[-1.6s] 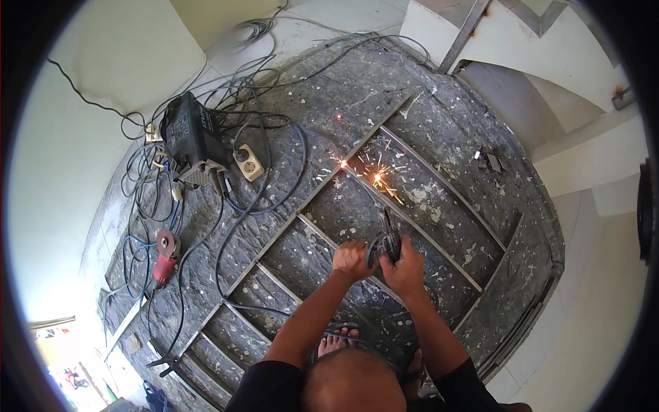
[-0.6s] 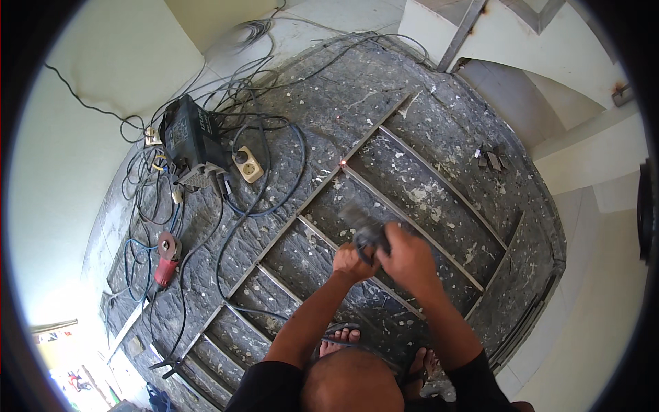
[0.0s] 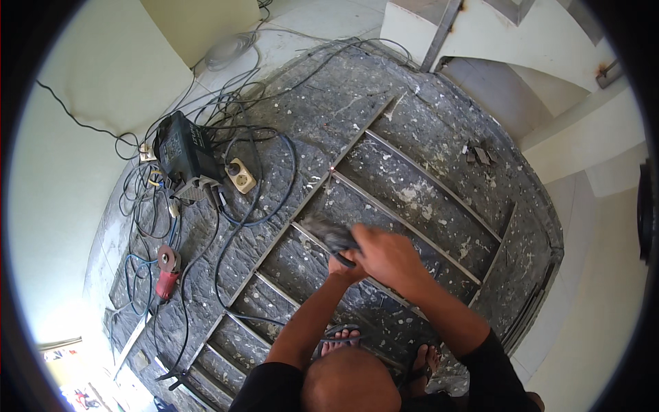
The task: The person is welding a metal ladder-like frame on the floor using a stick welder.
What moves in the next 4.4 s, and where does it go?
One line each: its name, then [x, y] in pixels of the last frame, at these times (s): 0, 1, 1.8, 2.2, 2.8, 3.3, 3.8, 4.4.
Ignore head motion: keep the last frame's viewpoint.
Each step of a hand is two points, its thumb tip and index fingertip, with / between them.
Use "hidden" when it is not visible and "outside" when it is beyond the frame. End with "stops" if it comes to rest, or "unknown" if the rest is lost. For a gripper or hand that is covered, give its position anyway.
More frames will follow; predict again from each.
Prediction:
black electrode holder with welding rod: [338, 239] [376, 239] stops
right hand: [360, 249]/[366, 237] [373, 253]/[385, 245] stops

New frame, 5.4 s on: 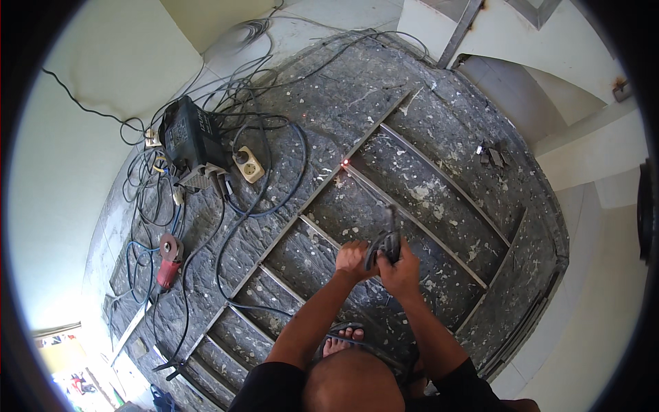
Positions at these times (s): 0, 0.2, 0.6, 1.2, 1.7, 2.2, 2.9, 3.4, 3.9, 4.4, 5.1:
black electrode holder with welding rod: [390, 241] [364, 247] [388, 207] [333, 243] [422, 216] [470, 244] [512, 229] [618, 316] [599, 363] [589, 367] [554, 295]
left hand: [377, 257]/[369, 254] [377, 257]/[372, 251] [378, 258]/[371, 252] [369, 248]/[361, 244] [376, 255]/[370, 252] [412, 224]/[413, 209] [411, 227]/[410, 215] [410, 224]/[410, 214] [413, 225]/[413, 215] [411, 229]/[408, 216] [421, 238]/[416, 235]
right hand: [380, 251]/[389, 244] [381, 252]/[389, 246] [389, 228]/[398, 222] [350, 253]/[362, 242] [419, 230]/[429, 224] [451, 259]/[457, 252] [488, 243]/[489, 242] [612, 315]/[604, 320] [596, 359]/[590, 359] [583, 366]/[578, 365] [547, 297]/[543, 295]

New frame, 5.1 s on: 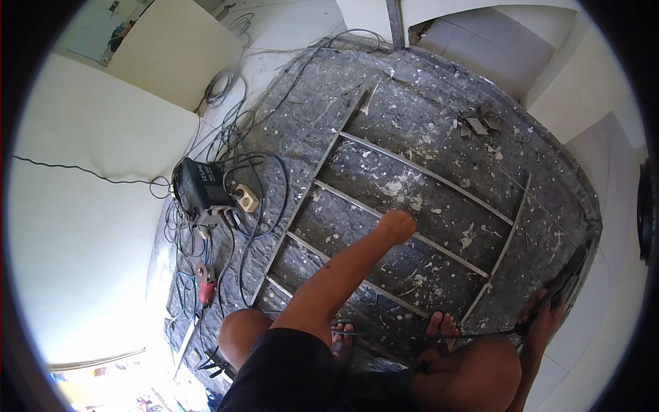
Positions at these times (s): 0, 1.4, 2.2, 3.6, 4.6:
black electrode holder with welding rod: [557, 285] [522, 323] [526, 315] [533, 322] [535, 329]
left hand: [408, 232]/[404, 229] [441, 188]/[440, 179] [447, 191]/[446, 179] [467, 150]/[466, 145] [466, 143]/[462, 141]
right hand: [546, 289]/[545, 286] [513, 329]/[519, 327] [513, 324]/[519, 315] [520, 321]/[524, 321] [523, 325]/[525, 329]

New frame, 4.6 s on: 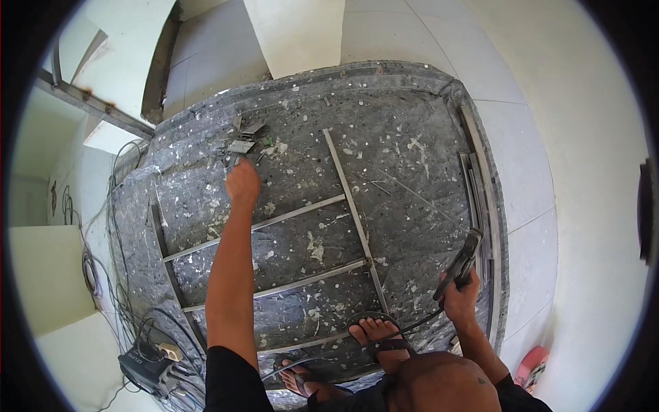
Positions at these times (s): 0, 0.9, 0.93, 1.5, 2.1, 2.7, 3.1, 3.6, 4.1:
black electrode holder with welding rod: [462, 263] [466, 258] [465, 258] [483, 264] [486, 263] [479, 259] [477, 258] [476, 258] [461, 249]
short thin electrode stub: hidden [331, 221] [338, 217] [358, 208] [379, 198] [347, 235] [347, 227] [348, 220] [351, 219]
left hand: [248, 168]/[245, 168] [324, 217]/[320, 211] [329, 217]/[324, 212] [398, 199]/[391, 190] [386, 200]/[379, 199] [342, 228]/[342, 226] [345, 223]/[345, 222] [349, 216]/[349, 218] [349, 216]/[349, 221]
right hand: [443, 273]/[449, 273] [448, 271]/[451, 268] [448, 271]/[451, 268] [465, 268]/[468, 266] [469, 268]/[472, 266] [462, 266]/[465, 264] [460, 266]/[463, 264] [456, 268]/[460, 265] [441, 267]/[447, 258]

